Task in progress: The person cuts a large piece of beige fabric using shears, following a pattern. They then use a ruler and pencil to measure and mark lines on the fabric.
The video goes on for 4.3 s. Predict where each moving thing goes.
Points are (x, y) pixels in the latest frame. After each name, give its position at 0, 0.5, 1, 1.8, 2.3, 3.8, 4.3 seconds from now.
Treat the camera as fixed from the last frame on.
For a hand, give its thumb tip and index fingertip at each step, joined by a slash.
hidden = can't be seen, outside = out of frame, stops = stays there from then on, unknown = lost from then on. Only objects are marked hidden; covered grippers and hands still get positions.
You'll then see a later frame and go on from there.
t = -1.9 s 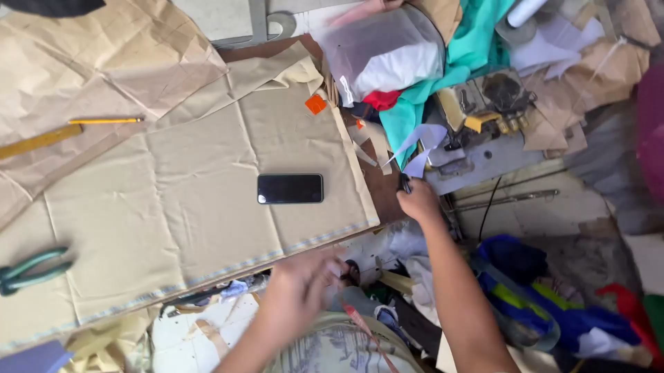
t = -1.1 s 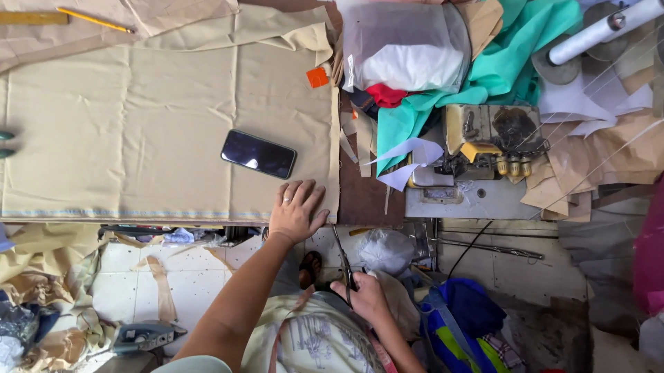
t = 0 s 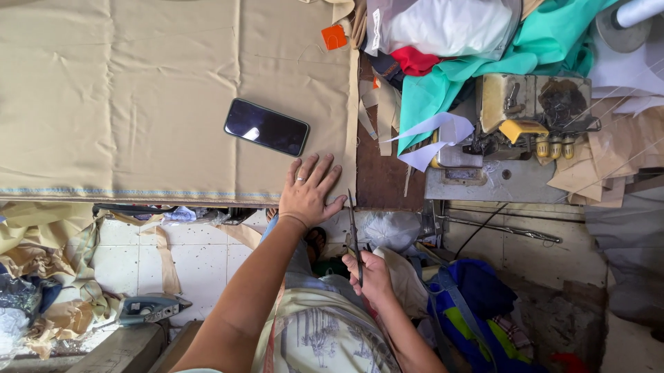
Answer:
black metal fabric shears: (355, 238) (356, 239) (352, 226) (352, 213) (351, 197) (343, 158) (342, 147)
left hand: (345, 197)/(340, 168) (346, 195)/(341, 167) (346, 194)/(340, 165) (345, 195)/(341, 166) (344, 194)/(337, 165) (316, 189)/(337, 164) (324, 121)/(321, 83)
right hand: (344, 253)/(350, 269) (345, 254)/(354, 271) (339, 242)/(347, 261) (338, 228)/(349, 251) (336, 217)/(348, 236) (331, 171)/(341, 192) (330, 162)/(342, 182)

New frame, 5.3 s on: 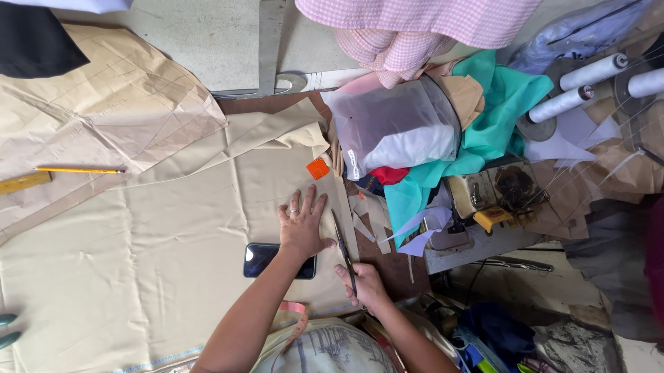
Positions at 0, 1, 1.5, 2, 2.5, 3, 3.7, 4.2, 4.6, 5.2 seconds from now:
black metal fabric shears: (344, 252) (339, 231) (342, 223) (362, 190) (357, 180) (356, 178) (350, 182) (342, 187) (330, 190) (321, 191)
left hand: (335, 245)/(323, 196) (331, 245)/(321, 194) (331, 243)/(319, 194) (330, 219)/(326, 200) (329, 217)/(327, 197) (329, 225)/(326, 198) (331, 225)/(326, 197) (331, 226)/(329, 200) (333, 225)/(330, 201) (334, 221)/(329, 199)
right hand: (336, 266)/(347, 283) (329, 246)/(339, 263) (339, 234)/(347, 253) (367, 203)/(389, 202) (373, 193)/(387, 183) (374, 192)/(386, 179) (368, 197)/(381, 184) (360, 201)/(374, 187) (343, 203)/(360, 193) (335, 206)/(350, 194)

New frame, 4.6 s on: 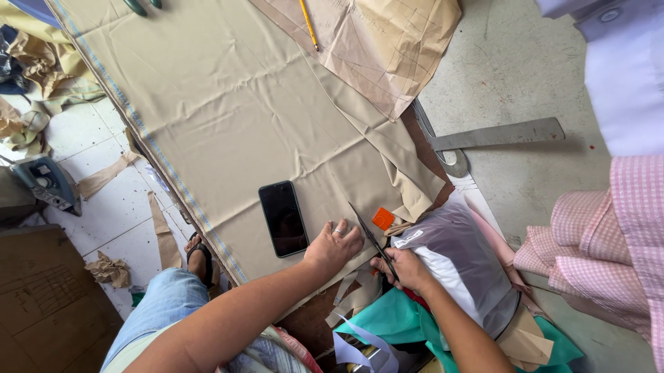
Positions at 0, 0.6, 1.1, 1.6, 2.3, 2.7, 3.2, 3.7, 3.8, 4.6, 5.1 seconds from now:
black metal fabric shears: (373, 240) (367, 231) (357, 220) (350, 211) (340, 200) (331, 196) (320, 183) (313, 177) (313, 176) (315, 168) (315, 167)
left hand: (337, 256)/(359, 243) (342, 256)/(360, 242) (335, 259)/(359, 244) (317, 262)/(341, 248) (330, 162)/(334, 145) (331, 161)/(334, 145) (330, 159)/(335, 143) (330, 154)/(335, 141) (330, 154)/(336, 142) (327, 152)/(336, 142) (322, 152)/(336, 143)
right hand: (367, 259)/(383, 272) (359, 251)/(375, 261) (350, 236)/(363, 247) (338, 228)/(356, 242) (319, 214)/(335, 235) (311, 208)/(318, 229) (297, 188)/(295, 210) (292, 176)/(283, 194) (292, 172)/(282, 192) (298, 165)/(283, 181) (299, 164)/(289, 182)

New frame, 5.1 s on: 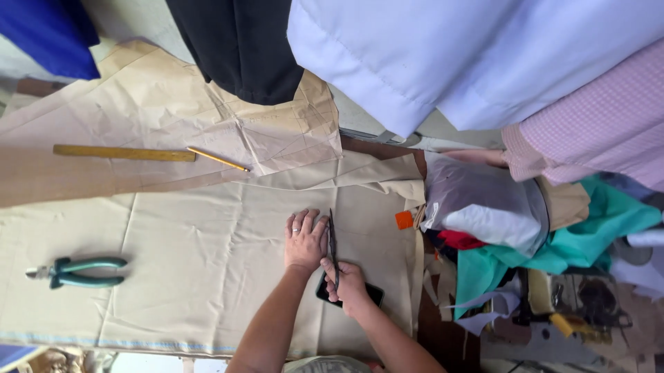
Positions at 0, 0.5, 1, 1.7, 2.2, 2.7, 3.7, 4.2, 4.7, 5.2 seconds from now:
black metal fabric shears: (333, 249) (366, 230) (365, 205) (355, 207) (349, 207) (338, 209) (320, 212) (307, 211) (285, 216) (272, 215)
left hand: (325, 233)/(326, 217) (327, 227)/(297, 226) (326, 215)/(292, 219) (326, 215)/(292, 219) (326, 214)/(292, 218) (327, 215)/(291, 219) (322, 219)/(292, 220) (317, 224)/(292, 220) (320, 232)/(285, 224) (311, 242)/(292, 226)
right hand: (322, 259)/(329, 277) (366, 243)/(381, 250) (378, 221)/(394, 211) (369, 222)/(385, 211) (360, 220)/(377, 209) (349, 225)/(367, 214) (335, 228)/(346, 220) (319, 227)/(333, 218) (299, 230)/(311, 221) (287, 228)/(297, 224)

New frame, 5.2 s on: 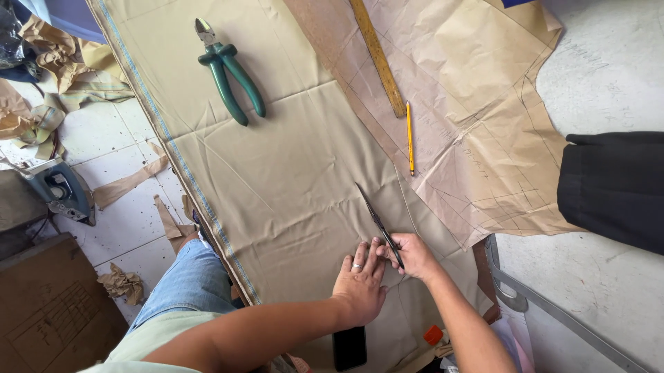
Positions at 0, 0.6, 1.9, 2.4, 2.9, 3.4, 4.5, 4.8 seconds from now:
black metal fabric shears: (380, 225) (369, 216) (348, 176) (341, 161) (334, 145) (321, 123) (298, 76) (289, 66)
large brown paper pattern: (441, 109) (441, 109) (441, 109) (441, 109) (410, 46) (403, 38) stops
left hand: (387, 288)/(383, 252) (295, 48)/(243, 20) (230, 117)/(220, 88) (231, 55)/(213, 25) outside outside outside outside
right hand: (377, 248)/(388, 257) (360, 240)/(376, 248) (340, 196)/(356, 209) (333, 181)/(346, 194) (326, 167)/(343, 176) (312, 143)/(330, 157) (289, 93)/(306, 114) (282, 92)/(295, 104)

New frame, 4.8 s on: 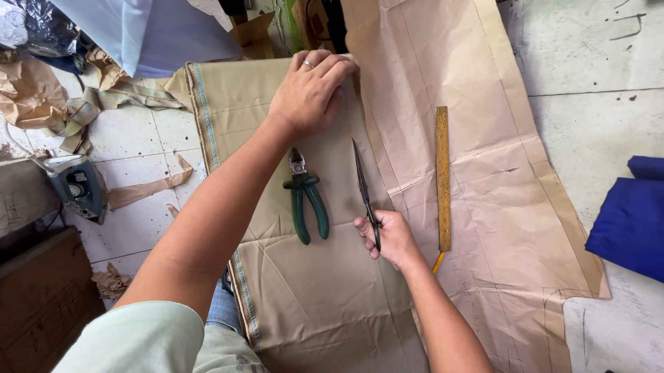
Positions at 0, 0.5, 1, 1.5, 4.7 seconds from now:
black metal fabric shears: (365, 194) (363, 176) (359, 165) (349, 157) hidden
right hand: (353, 220)/(360, 229) (349, 201)/(355, 210) (345, 189)/(351, 200) (333, 175)/(337, 191) unknown

